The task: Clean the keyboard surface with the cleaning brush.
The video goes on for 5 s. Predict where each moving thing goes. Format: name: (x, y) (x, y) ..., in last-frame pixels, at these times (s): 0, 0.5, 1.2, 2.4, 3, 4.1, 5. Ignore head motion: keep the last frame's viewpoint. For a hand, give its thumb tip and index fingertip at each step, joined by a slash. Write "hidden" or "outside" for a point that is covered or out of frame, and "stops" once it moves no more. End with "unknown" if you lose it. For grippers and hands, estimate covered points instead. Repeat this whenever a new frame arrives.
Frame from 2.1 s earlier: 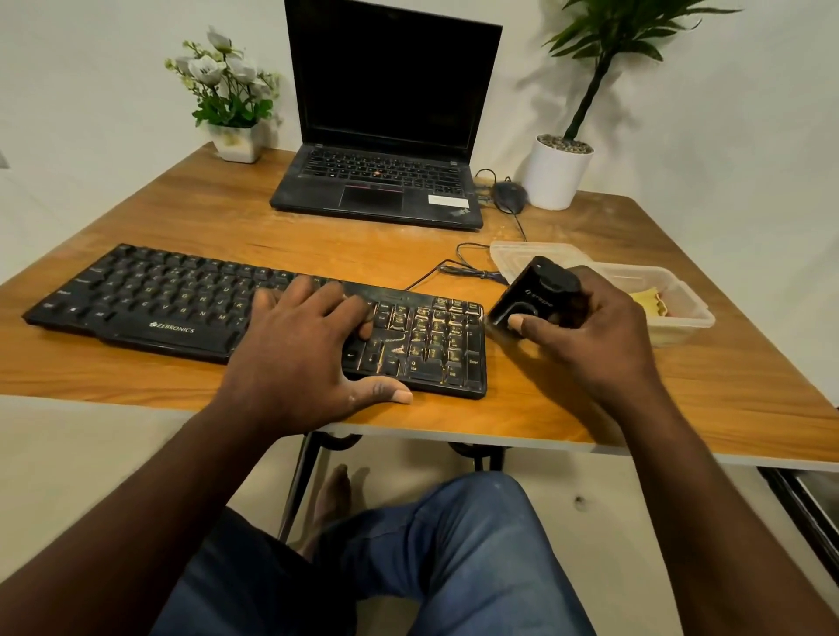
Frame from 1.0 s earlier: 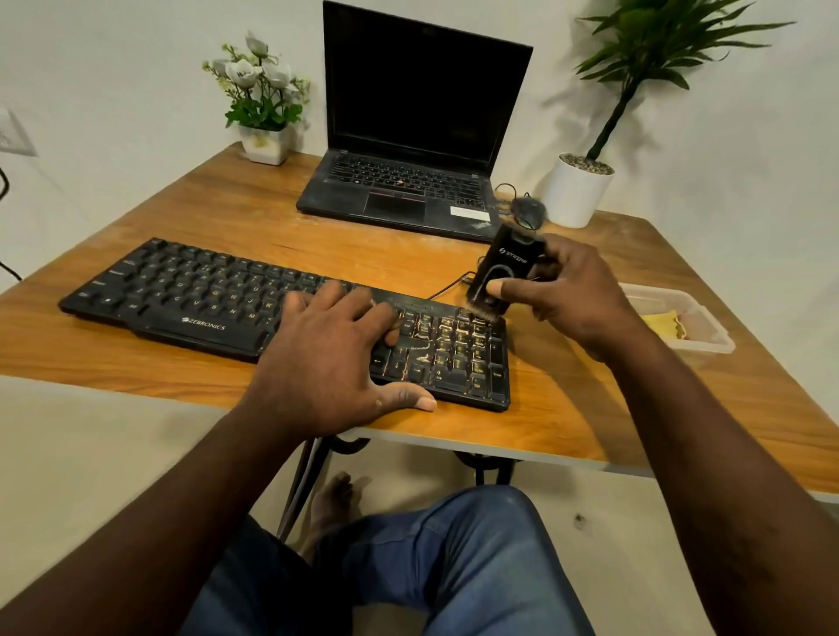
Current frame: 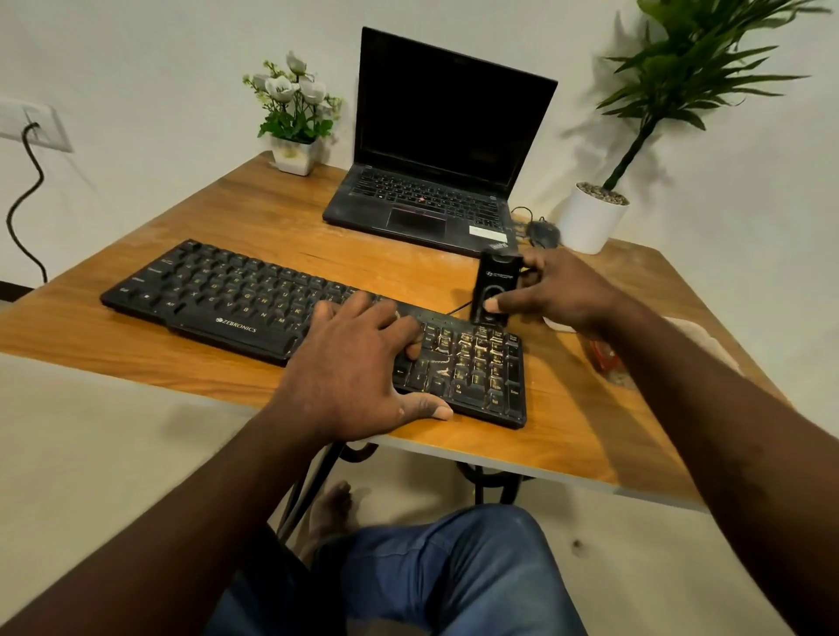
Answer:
black cleaning brush: (496, 286) (475, 286) (475, 284) (449, 306) (480, 314) (426, 284) (422, 269)
left hand: (457, 405)/(415, 352) (417, 390)/(387, 335) stops
right hand: (497, 304)/(495, 272) (476, 300)/(474, 272) (470, 311)/(473, 274) (443, 332)/(446, 291) (470, 340)/(479, 302) (422, 311)/(418, 266) (416, 294)/(413, 254)

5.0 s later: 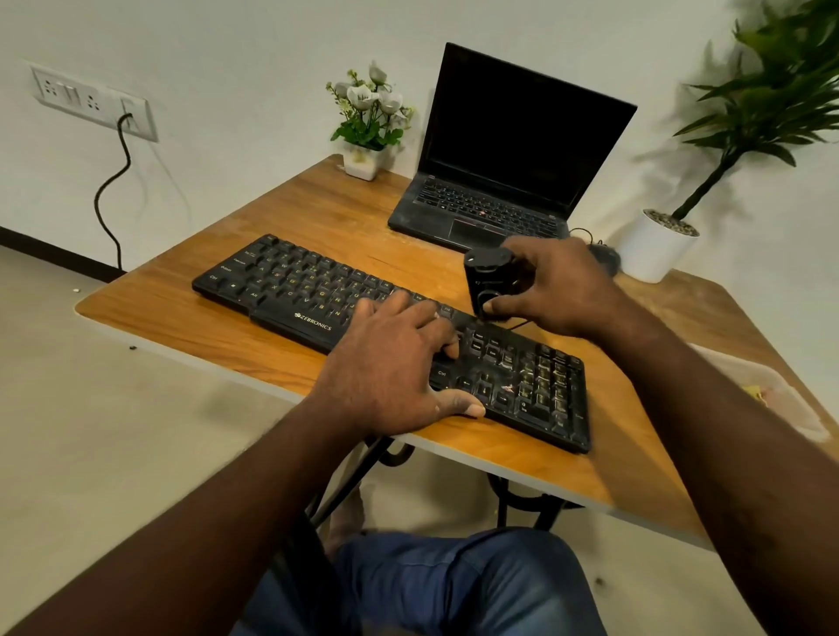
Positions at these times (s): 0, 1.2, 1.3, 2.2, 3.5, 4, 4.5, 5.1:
black cleaning brush: (493, 282) (515, 299) (507, 278) (554, 368) (522, 311) (536, 320) (482, 312) (486, 343)
left hand: (490, 401)/(456, 342) (492, 401)/(456, 346) (492, 400)/(456, 345) (493, 402)/(457, 345) (488, 396)/(452, 345) (488, 395)/(451, 343) (489, 396)/(452, 344) (485, 403)/(448, 327)
right hand: (485, 306)/(485, 267) (508, 327)/(510, 283) (498, 298)/(508, 255) (553, 394)/(551, 356) (508, 338)/(519, 294) (529, 349)/(534, 309) (479, 334)/(482, 297) (484, 370)/(480, 314)

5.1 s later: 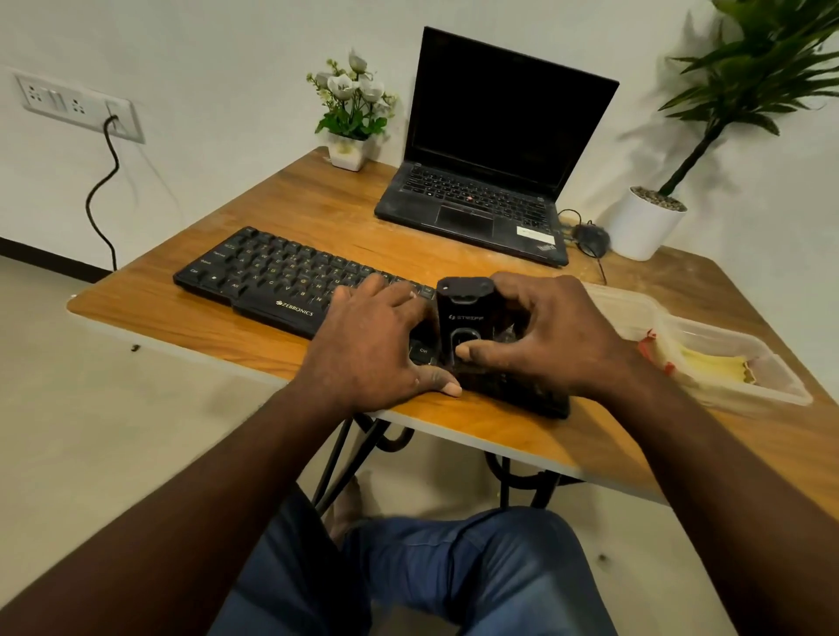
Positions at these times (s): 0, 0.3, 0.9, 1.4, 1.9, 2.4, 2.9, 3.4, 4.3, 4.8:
black cleaning brush: (467, 321) (461, 315) (468, 303) (445, 314) (482, 321) (492, 319) (510, 300) (498, 322) (577, 281) (545, 290)
left hand: (468, 380)/(432, 310) (468, 378)/(433, 305) (467, 377)/(435, 314) (465, 376)/(429, 301) (467, 376)/(431, 317) (466, 377)/(434, 322) (466, 377)/(434, 323) (466, 378)/(435, 324) (468, 376)/(436, 325) (501, 386)/(466, 323)
right hand: (465, 347)/(460, 294) (462, 337)/(458, 291) (465, 325)/(465, 277) (443, 335)/(446, 285) (483, 344)/(477, 303) (488, 344)/(483, 294) (503, 326)/(508, 278) (498, 345)/(494, 304) (568, 305)/(574, 267) (539, 304)/(570, 250)

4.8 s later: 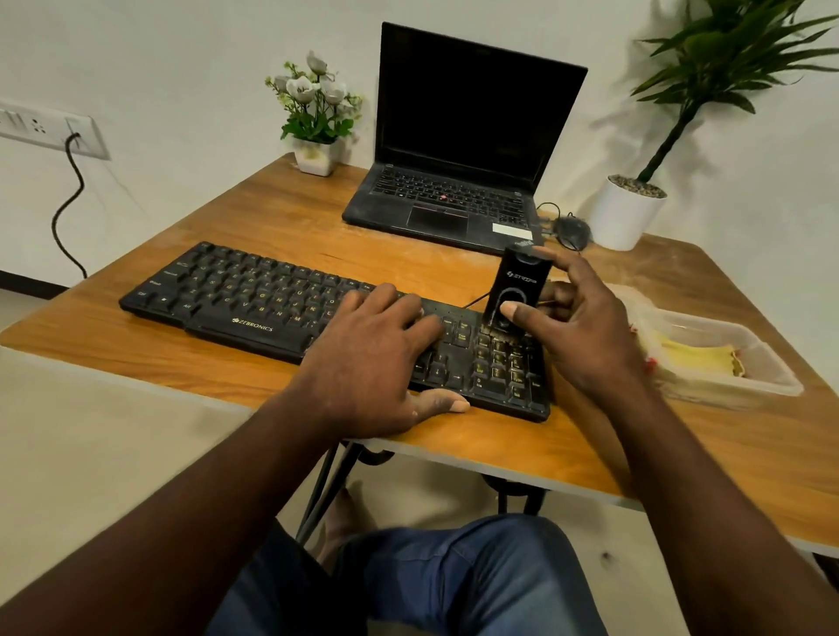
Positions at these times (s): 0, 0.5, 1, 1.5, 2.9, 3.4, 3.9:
black cleaning brush: (516, 290) (533, 301) (542, 311) (550, 308) (545, 300) (549, 292) (516, 275)
left hand: (471, 397)/(435, 329) (476, 391)/(426, 345) (474, 390)/(424, 347) (472, 388)/(421, 349) (467, 387)/(414, 351) stops
right hand: (510, 306)/(539, 247) (518, 328)/(530, 291) (533, 337)/(538, 296) (537, 334)/(544, 295) (533, 323)/(542, 284) (538, 314)/(550, 274) (511, 292)/(524, 251)

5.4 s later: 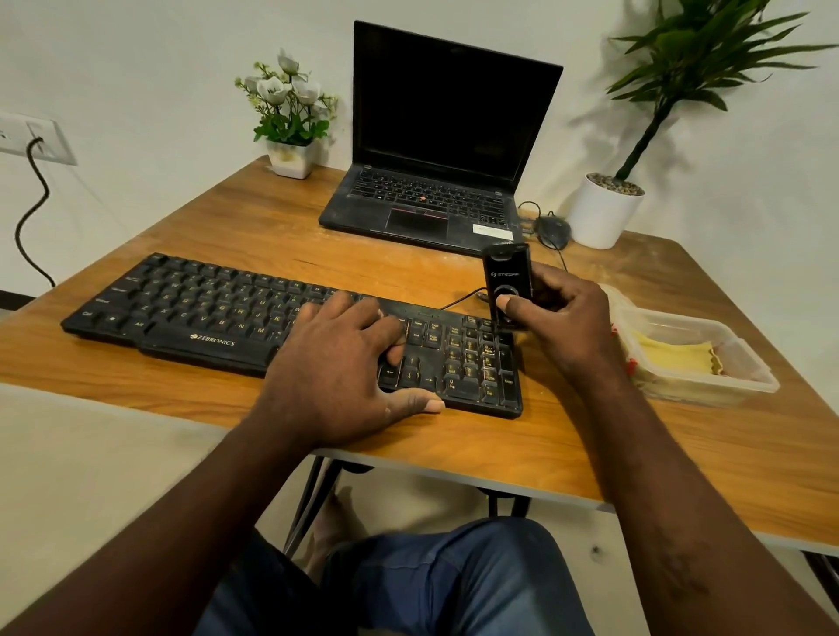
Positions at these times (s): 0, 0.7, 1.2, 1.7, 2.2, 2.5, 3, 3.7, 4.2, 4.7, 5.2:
black cleaning brush: (509, 287) (487, 276) (499, 268) (494, 273) (502, 271) (483, 273) (481, 277) (477, 281) (470, 286) (455, 295) (449, 296)
right hand: (503, 298)/(513, 261) (486, 290)/(492, 265) (500, 274)/(501, 255) (493, 287)/(517, 223) (500, 291)/(526, 223) (482, 291)/(500, 222) (481, 294)/(493, 223) (472, 304)/(485, 251) (466, 305)/(473, 266) (455, 321)/(456, 276) (450, 324)/(455, 279)

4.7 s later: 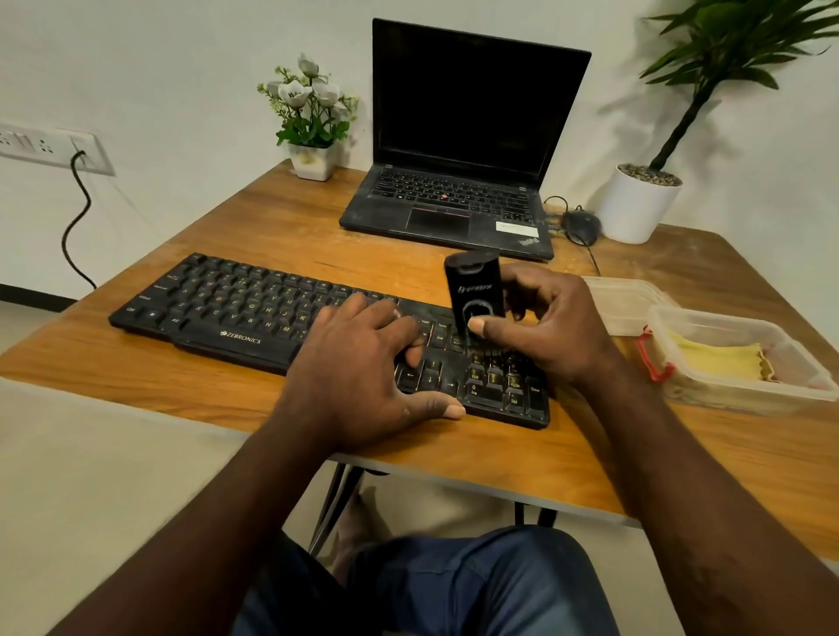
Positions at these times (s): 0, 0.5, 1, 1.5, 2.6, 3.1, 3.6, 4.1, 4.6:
black cleaning brush: (476, 296) (469, 298) (468, 319) (508, 275) (506, 298) (496, 326) (494, 314) (523, 284) (510, 317)
left hand: (467, 402)/(409, 364) (466, 406)/(412, 366) (467, 405)/(411, 363) (465, 404)/(409, 363) (463, 398)/(408, 363) (463, 399)/(408, 364) (463, 397)/(408, 362) (483, 400)/(426, 358) (481, 394)/(430, 360)
right hand: (476, 324)/(477, 276) (471, 327)/(476, 280) (470, 348)/(472, 307) (498, 290)/(517, 249) (495, 327)/(507, 288) (499, 349)/(497, 312) (491, 345)/(491, 296) (513, 303)/(530, 272) (514, 341)/(521, 315)

